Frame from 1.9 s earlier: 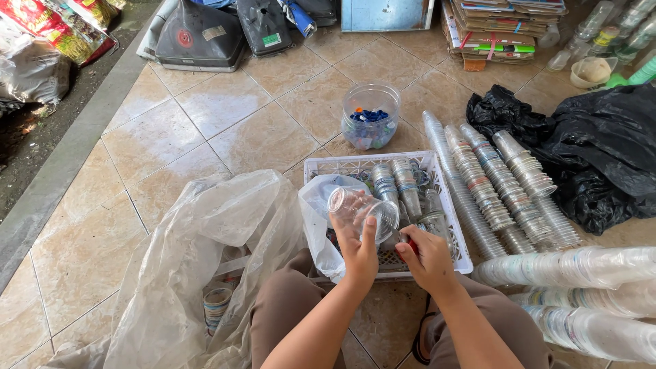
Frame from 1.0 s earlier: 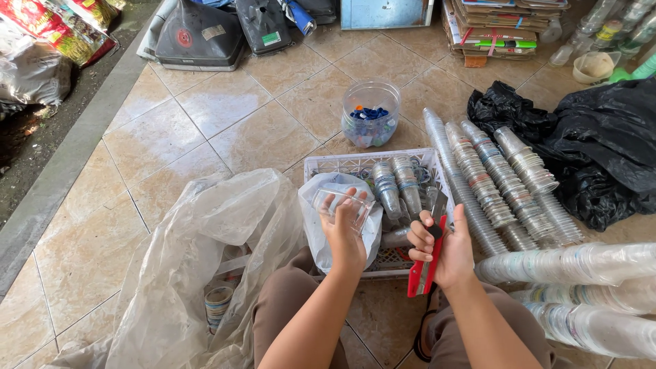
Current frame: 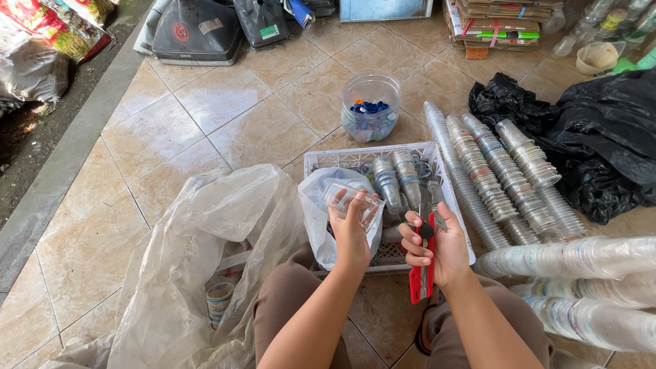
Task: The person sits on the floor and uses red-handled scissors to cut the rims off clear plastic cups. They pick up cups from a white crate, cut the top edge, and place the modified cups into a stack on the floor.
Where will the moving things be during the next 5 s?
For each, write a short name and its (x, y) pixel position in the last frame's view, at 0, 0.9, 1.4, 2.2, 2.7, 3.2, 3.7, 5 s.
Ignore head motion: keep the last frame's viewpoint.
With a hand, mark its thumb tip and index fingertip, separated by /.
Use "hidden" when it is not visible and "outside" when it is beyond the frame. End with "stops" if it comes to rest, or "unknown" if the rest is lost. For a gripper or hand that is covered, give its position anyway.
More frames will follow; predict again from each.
red-handled cutter: (422, 249) (401, 236) (407, 236) (410, 241) (410, 243) (417, 238) (422, 238) outside
clear plastic cup: (354, 204) (349, 212) (352, 216) (360, 224) (359, 223) (367, 232) (368, 220) outside
left hand: (362, 192)/(344, 190) (363, 202)/(330, 195) (373, 208)/(333, 199) (376, 223)/(343, 200) (371, 229)/(350, 200) (375, 239)/(359, 206) (341, 190)/(369, 199) (396, 236)/(403, 196)
right hand: (445, 202)/(423, 221) (388, 234)/(398, 232) (392, 236)/(402, 230) (399, 238)/(402, 239) (398, 241)/(401, 241) (410, 232)/(405, 238) (403, 221)/(397, 212) (635, 325)/outside

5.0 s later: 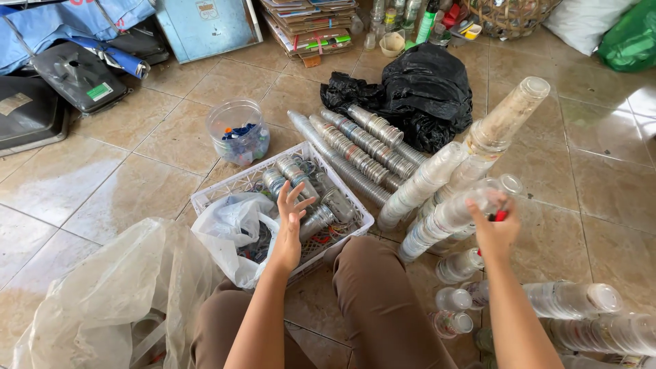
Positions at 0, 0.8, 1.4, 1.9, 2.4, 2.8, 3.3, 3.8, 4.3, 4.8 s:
red-handled cutter: (499, 215) (512, 244) (337, 178) (348, 194) (319, 204) (312, 181) (324, 182) (367, 160) (352, 174) (333, 194)
clear plastic cup: (482, 201) (523, 222) hidden hidden hidden hidden hidden hidden hidden hidden
clear plastic cup with lid remnant: hidden hidden hidden hidden hidden hidden (310, 210) (291, 205) (306, 193) (287, 199)
short stack of clear plastic cups: (317, 220) (317, 220) (317, 220) (317, 220) (306, 211) (292, 204) (308, 200) (334, 177) (329, 209) hidden
left hand: (291, 213)/(288, 181) (308, 213)/(276, 184) (299, 234)/(284, 224) (268, 232)/(256, 220) (272, 226)/(259, 218) (291, 224)/(270, 217) (326, 216)/(298, 195) (307, 205)/(259, 199) (322, 209)/(298, 180) (307, 203)/(279, 185)
right hand: (469, 203)/(488, 198) (491, 215)/(538, 217) (323, 154)/(320, 153) (345, 202)/(351, 203) (318, 211)/(322, 208) (310, 193)/(314, 191) (318, 198)/(316, 193) (353, 165)/(351, 162) (333, 169)/(330, 166) (315, 191)/(306, 184)

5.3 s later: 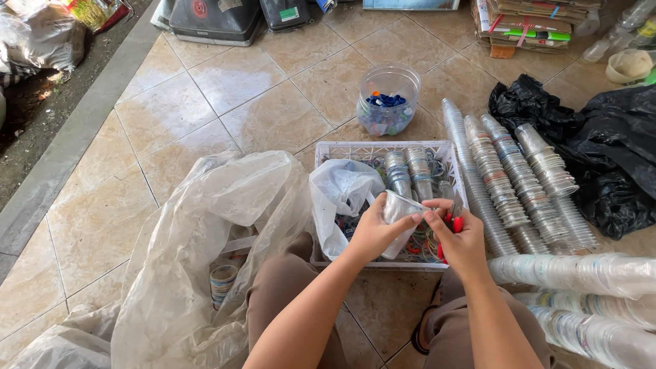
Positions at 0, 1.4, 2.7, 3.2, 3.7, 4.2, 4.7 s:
red-handled cutter: (453, 224) (475, 224) (453, 233) (470, 228) (459, 229) (466, 230) (483, 238)
clear plastic cup with lid remnant: (401, 216) (422, 198) (425, 206) (402, 203) (410, 211) (410, 214) (418, 239)
left hand: (420, 216)/(396, 201) (410, 214)/(402, 197) (425, 235)/(411, 179) (416, 215)/(407, 182) (422, 224)/(415, 188) (429, 227)/(411, 190) (420, 221)/(424, 220)
right hand: (425, 214)/(425, 207) (455, 203)/(452, 206) (434, 218)/(429, 217) (439, 216)/(440, 204) (438, 210)/(433, 215) (443, 219)/(442, 207) (451, 221)/(447, 220)

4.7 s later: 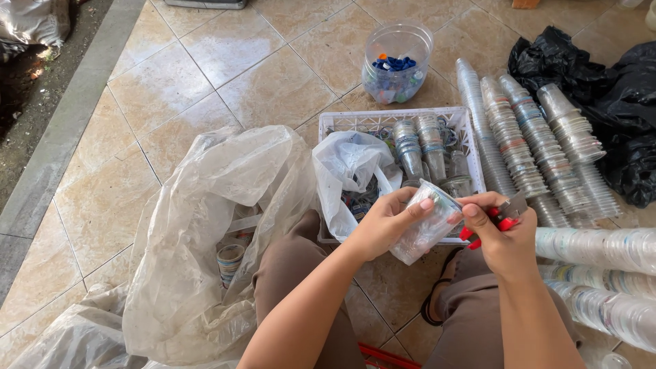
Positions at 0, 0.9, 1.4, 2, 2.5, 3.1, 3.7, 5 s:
red-handled cutter: (497, 219) (525, 229) (518, 231) (494, 230) (478, 231) (469, 221) (445, 223) (464, 276)
clear plastic cup with lid remnant: (425, 221) (454, 233) (444, 231) (422, 204) (417, 216) (397, 174) (401, 187) (411, 203)
left hand: (427, 202)/(432, 199) (435, 268)/(449, 201) (431, 271)/(452, 207) (428, 203)/(428, 213) (421, 200)/(424, 207) (408, 190)/(408, 190) (412, 191)/(415, 196) (415, 198)/(416, 204)
right hand: (461, 202)/(457, 200) (501, 238)/(501, 201) (469, 214)/(480, 205) (441, 212)/(439, 223) (434, 215)/(430, 221) (448, 216)/(450, 225) (434, 224)/(444, 222) (429, 222)/(425, 243)

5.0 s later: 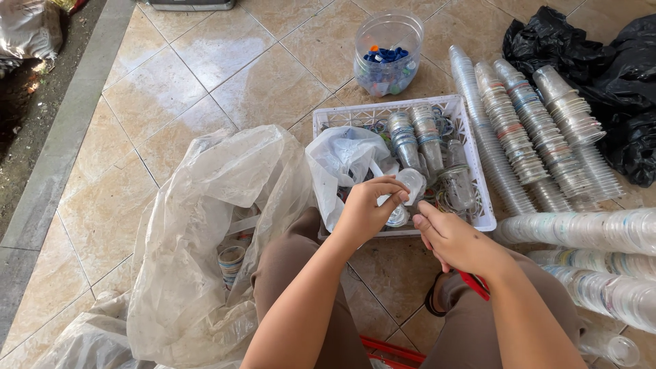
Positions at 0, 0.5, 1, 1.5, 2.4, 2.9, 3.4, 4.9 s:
red-handled cutter: (458, 266) (450, 234) (431, 224) (435, 230) (443, 217) (439, 218) (430, 218) (423, 198)
clear plastic cup with lid remnant: (402, 197) (399, 195) (387, 215) (387, 234) (409, 192) (401, 189) (390, 172) (383, 165)
left hand: (405, 191)/(407, 197) (400, 186)/(403, 194) (386, 196)/(387, 203) (387, 208)/(389, 214) (407, 195)/(405, 195) (401, 192)/(400, 201) (394, 189)/(392, 204) (390, 185)/(388, 200)
right hand: (421, 215)/(418, 236) (407, 201)/(423, 201) (394, 212)/(404, 209) (398, 224)/(414, 229) (410, 192)/(417, 193) (412, 186)/(413, 191) (411, 185)/(408, 199) (402, 182)/(402, 193)

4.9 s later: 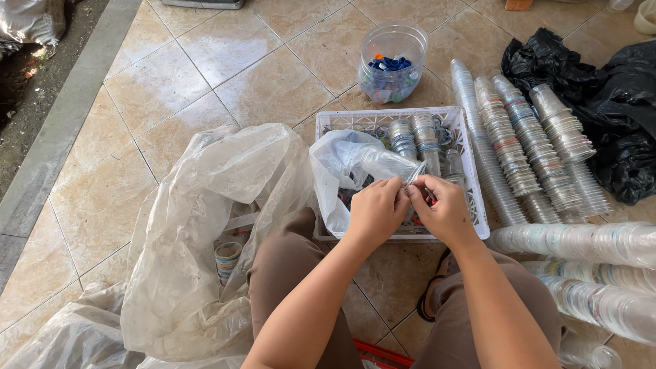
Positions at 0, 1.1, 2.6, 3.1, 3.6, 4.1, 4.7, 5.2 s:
red-handled cutter: (430, 201) (468, 201) (463, 205) (458, 190) (435, 197) (447, 196) (467, 195) (441, 193)
clear plastic cup with lid remnant: (393, 167) (388, 194) (404, 177) (392, 178) (400, 183) (407, 187) (406, 197) (387, 172)
left hand: (399, 187)/(396, 202) (373, 176)/(370, 191) (413, 204)/(406, 152) (412, 185)/(378, 158) (404, 202)/(399, 160) (406, 204)/(396, 166) (414, 203)/(401, 174) (382, 159)/(393, 166)
right hand: (411, 185)/(410, 195) (442, 170)/(451, 167) (490, 172)/(478, 176) (482, 170)/(470, 176) (421, 203)/(434, 181) (441, 196)/(446, 181) (435, 188)/(442, 184) (414, 190)/(420, 191)

